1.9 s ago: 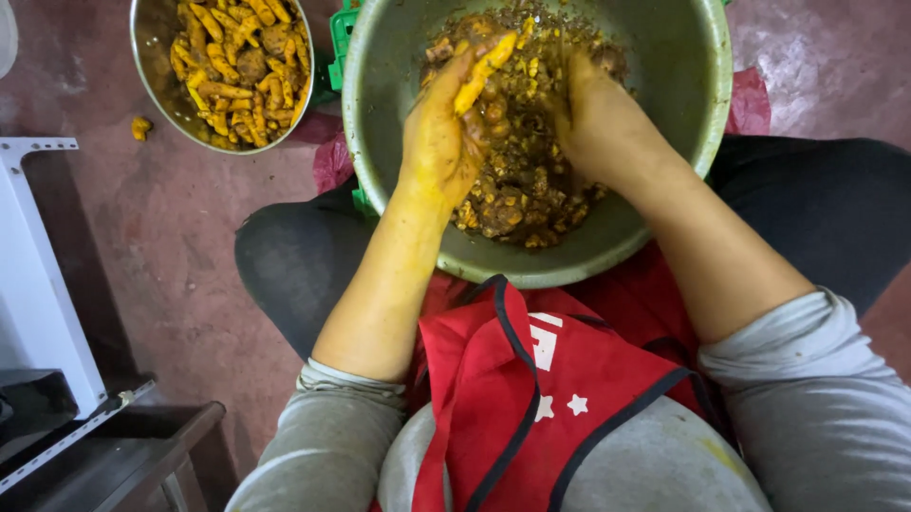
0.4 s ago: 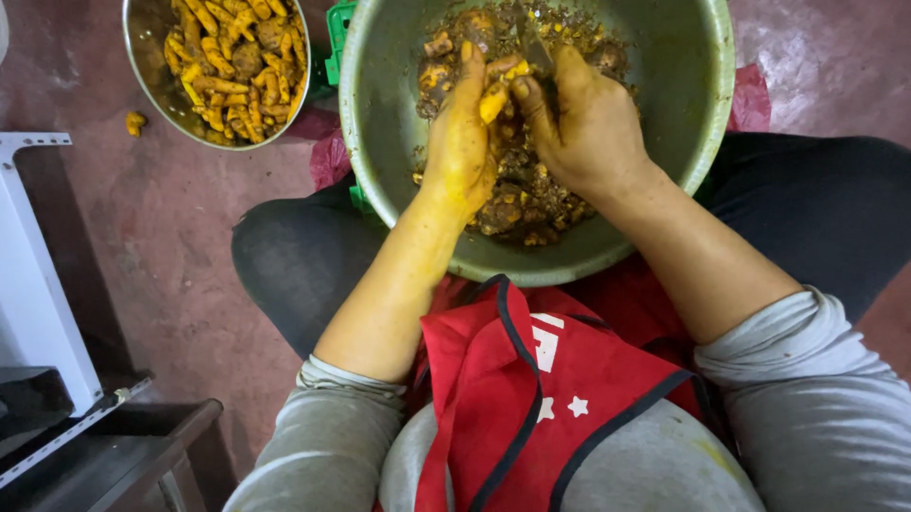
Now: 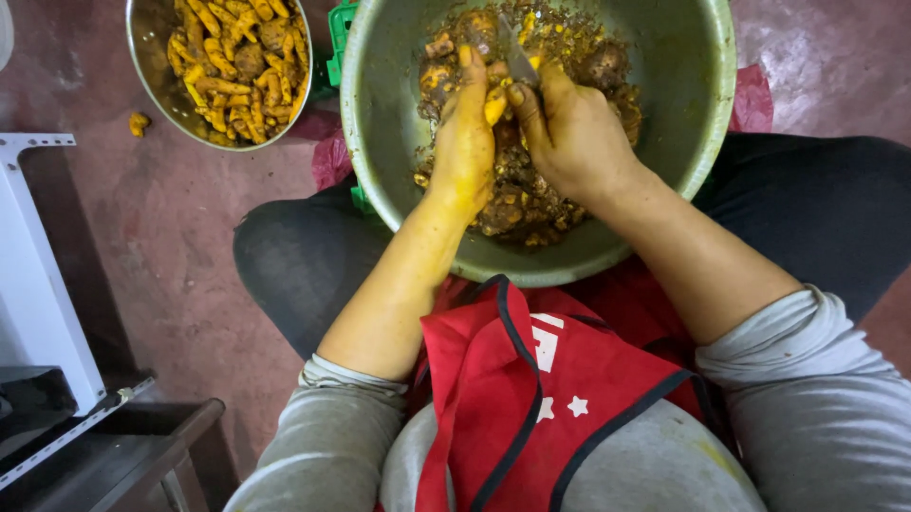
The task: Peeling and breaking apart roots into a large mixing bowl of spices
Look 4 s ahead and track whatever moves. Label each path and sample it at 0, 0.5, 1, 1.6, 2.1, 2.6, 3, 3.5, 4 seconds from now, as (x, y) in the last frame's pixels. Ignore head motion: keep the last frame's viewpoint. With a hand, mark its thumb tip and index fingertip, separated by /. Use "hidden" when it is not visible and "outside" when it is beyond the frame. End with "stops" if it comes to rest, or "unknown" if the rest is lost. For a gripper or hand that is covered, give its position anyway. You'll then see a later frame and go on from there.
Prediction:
small paring knife: (520, 63) (534, 45) (524, 50) (535, 49) (545, 43) (510, 78) (517, 97) (533, 47) (548, 51)
long slender turmeric root: (500, 98) (502, 92) (497, 90) (500, 89) (517, 62) (515, 80) (528, 80) (504, 57) (539, 55)
left hand: (471, 59)/(519, 63) (454, 56)/(529, 53) (443, 52)/(526, 49) (453, 56)/(520, 45) (510, 91)/(518, 28) (455, 52)/(520, 50) (507, 62)/(502, 121) (486, 73)/(506, 39) (522, 91)/(523, 54)
right hand: (515, 91)/(519, 78) (529, 80)/(538, 90) (523, 87)/(533, 120) (533, 85)/(549, 120) (540, 83)/(560, 106) (512, 115)/(536, 126) (508, 123)/(532, 144) (533, 91)/(545, 118) (532, 75)/(547, 68)

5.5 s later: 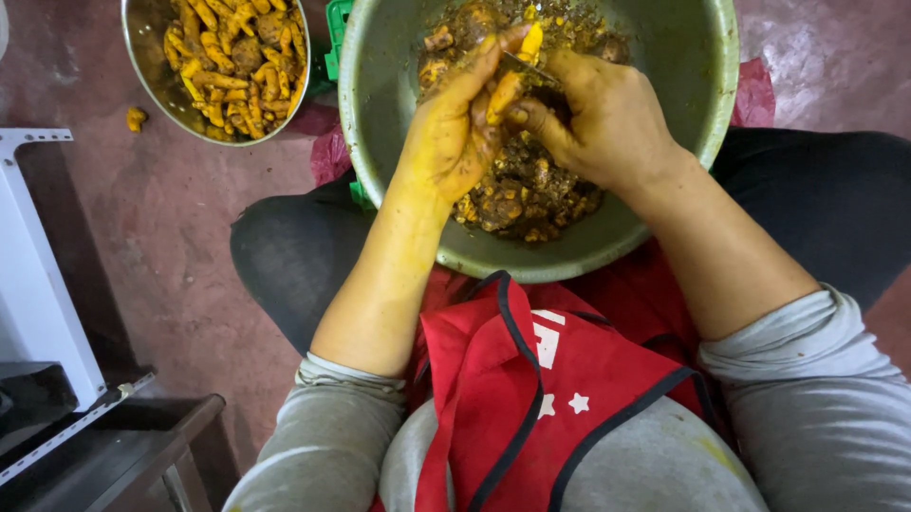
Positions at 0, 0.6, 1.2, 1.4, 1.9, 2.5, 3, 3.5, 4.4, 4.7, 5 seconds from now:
small paring knife: (530, 68) (528, 74) (513, 94) (527, 73) (527, 83) (528, 83) (508, 118) (489, 103) (508, 85) (484, 101) (517, 83)
long slender turmeric root: (517, 73) (517, 64) (514, 62) (518, 70) (515, 70) (504, 69) (511, 74) (476, 76) (481, 96) (485, 94) (486, 104)
left hand: (494, 51)/(525, 32) (506, 71)/(524, 52) (504, 57)/(521, 40) (507, 60)/(523, 38) (509, 63)/(511, 54) (493, 54)/(512, 33) (503, 67)/(520, 49) (469, 40)/(489, 30) (486, 56)/(505, 59) (485, 55)/(511, 51) (500, 63)/(506, 86)
right hand: (516, 107)/(544, 85) (507, 118)/(546, 72) (502, 127)/(531, 91) (495, 141)/(551, 65) (509, 134)/(551, 92) (509, 125)/(559, 90) (500, 146)/(534, 111) (502, 123)/(505, 56) (522, 105)/(509, 40) (503, 128)/(487, 71) (528, 95)/(509, 44)

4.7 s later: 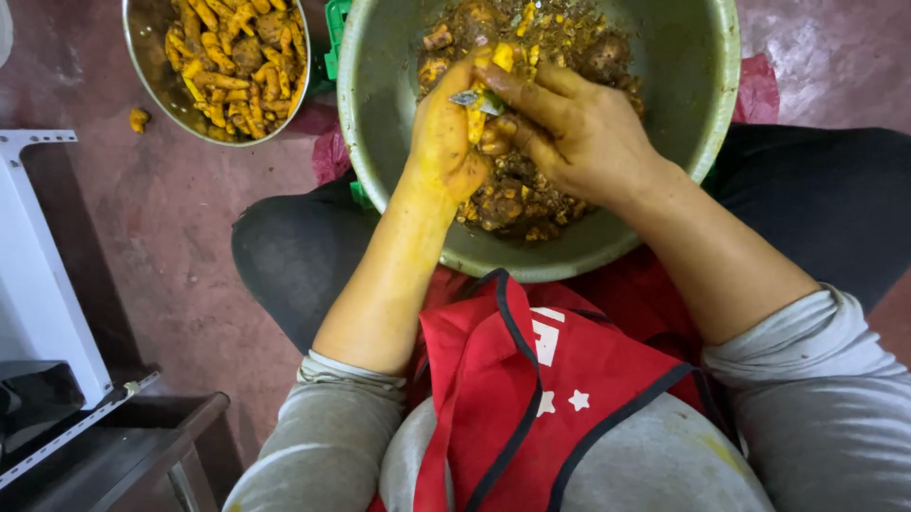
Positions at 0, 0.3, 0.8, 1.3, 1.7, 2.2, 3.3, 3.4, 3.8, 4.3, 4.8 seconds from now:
small paring knife: (483, 101) (516, 83) (500, 92) (503, 88) (544, 32) (507, 86) (525, 65) (526, 58) (547, 62) (525, 77) (518, 71)
long slender turmeric root: (484, 94) (486, 104) (480, 95) (488, 83) (498, 86) (500, 81) (521, 62) (518, 72) (527, 51) (518, 48) (516, 59)
left hand: (484, 55)/(510, 51) (499, 63)/(505, 86) (479, 50)/(490, 44) (480, 43)/(486, 55) (477, 72)/(499, 56) (486, 67)/(505, 69) (509, 69)/(518, 44) (506, 68)/(506, 46) (526, 90)/(513, 29) (510, 90)/(505, 32) (517, 102)/(511, 44)
right hand: (502, 128)/(486, 71) (527, 96)/(508, 44) (511, 117)/(499, 52) (516, 111)/(532, 15) (550, 57)/outside (522, 108)/(523, 27) (537, 88)/(548, 10) (534, 84)/(539, 16) (550, 72)/(552, 13) (532, 100)/(539, 13) (539, 101)/(526, 25)

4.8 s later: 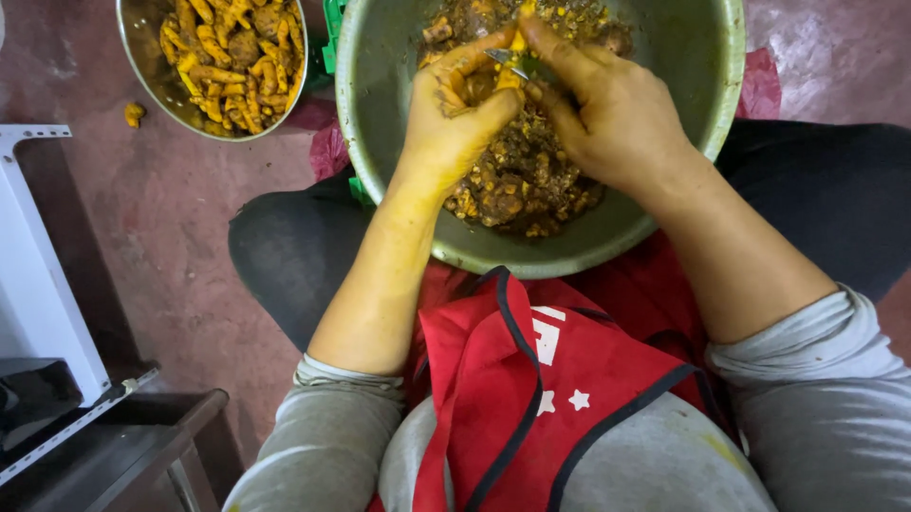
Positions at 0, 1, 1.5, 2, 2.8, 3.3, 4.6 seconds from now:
small paring knife: (520, 63) (570, 81) (573, 81) (545, 57) (568, 58) (551, 60) (560, 34)
long slender turmeric root: (517, 51) (441, 60) hidden hidden hidden hidden hidden
left hand: (518, 95)/(512, 35) (430, 78)/(447, 39) (431, 29)/(418, 4) (452, 147)/(479, 69) (481, 150)/(499, 77) (510, 169)/(497, 102) (515, 57)/(504, 27)
right hand: (541, 93)/(527, 15) (562, 92)/(568, 59) (562, 87)/(560, 55) (604, 152)/(547, 72) (577, 83)/(570, 41) (558, 88)/(568, 79) (523, 102)/(578, 42)

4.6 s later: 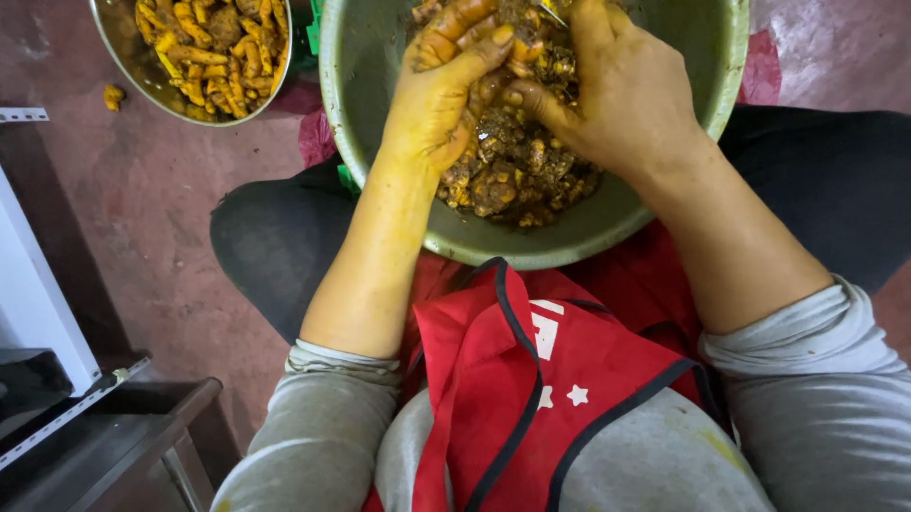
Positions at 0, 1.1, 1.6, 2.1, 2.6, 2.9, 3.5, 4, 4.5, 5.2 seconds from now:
small paring knife: (554, 14) (527, 24) (549, 23) (520, 34) (523, 21) (517, 31) (490, 54) (497, 47) (501, 38) (491, 54)
knobby turmeric root: (515, 43) (516, 39) (515, 34) (505, 37) (504, 41) (508, 43) (479, 58) (466, 62) (473, 60) (473, 66)
left hand: (507, 39)/(495, 7) (502, 39)/(493, 15) (503, 29)/(507, 1) (493, 25)/(494, 5) (490, 29)/(486, 9) (493, 30)/(490, 9) (453, 3)/(498, 21) (402, 4)/(485, 13) (403, 4)/(474, 21) (421, 12)/(507, 27)
right hand: (515, 87)/(572, 23) (518, 79)/(573, 54) (514, 79)/(552, 35) (507, 81)/(553, 53) (506, 80)/(557, 45) (506, 81)/(551, 59) (504, 84)/(526, 85) (508, 78)/(532, 76) (505, 72)/(534, 75) (499, 85)/(521, 83)

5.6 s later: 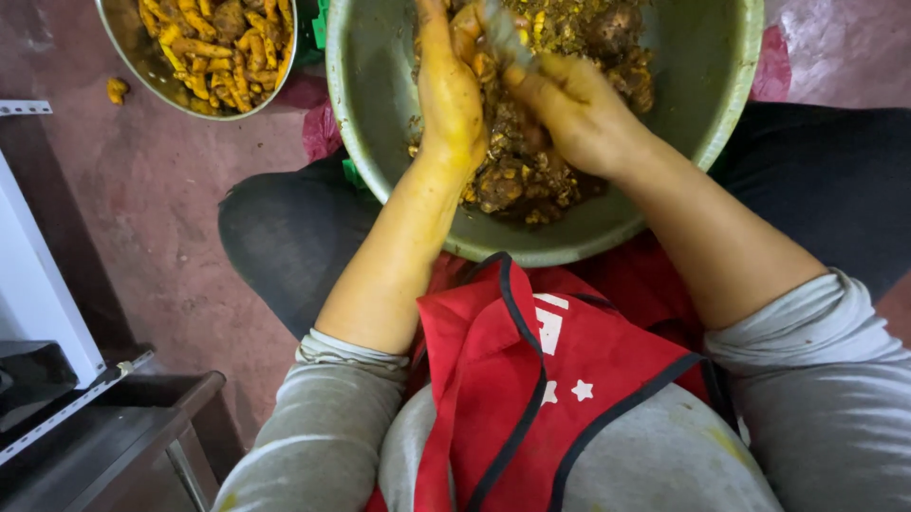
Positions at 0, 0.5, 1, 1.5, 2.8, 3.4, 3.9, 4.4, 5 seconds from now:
small paring knife: (508, 40) (498, 51) (495, 46) (515, 38) (516, 34) (505, 40) (487, 70) stops
knobby turmeric root: (480, 54) (483, 61) (480, 60) (488, 62) (486, 54) (485, 54) (496, 43) (490, 40) (479, 37)
left hand: outside/(507, 23) (429, 8)/(511, 27) outside/(485, 31) (477, 3)/(528, 1) outside/(516, 22) outside outside/(502, 37) (427, 3)/(499, 15) (409, 9)/(495, 35)
right hand: (512, 77)/(523, 106) (510, 83)/(530, 77) (510, 88)/(523, 139) (522, 63)/(552, 64) (517, 65)/(549, 73) (511, 76)/(545, 107) (498, 100)/(518, 154) (490, 106)/(515, 135) (489, 102)/(515, 128)

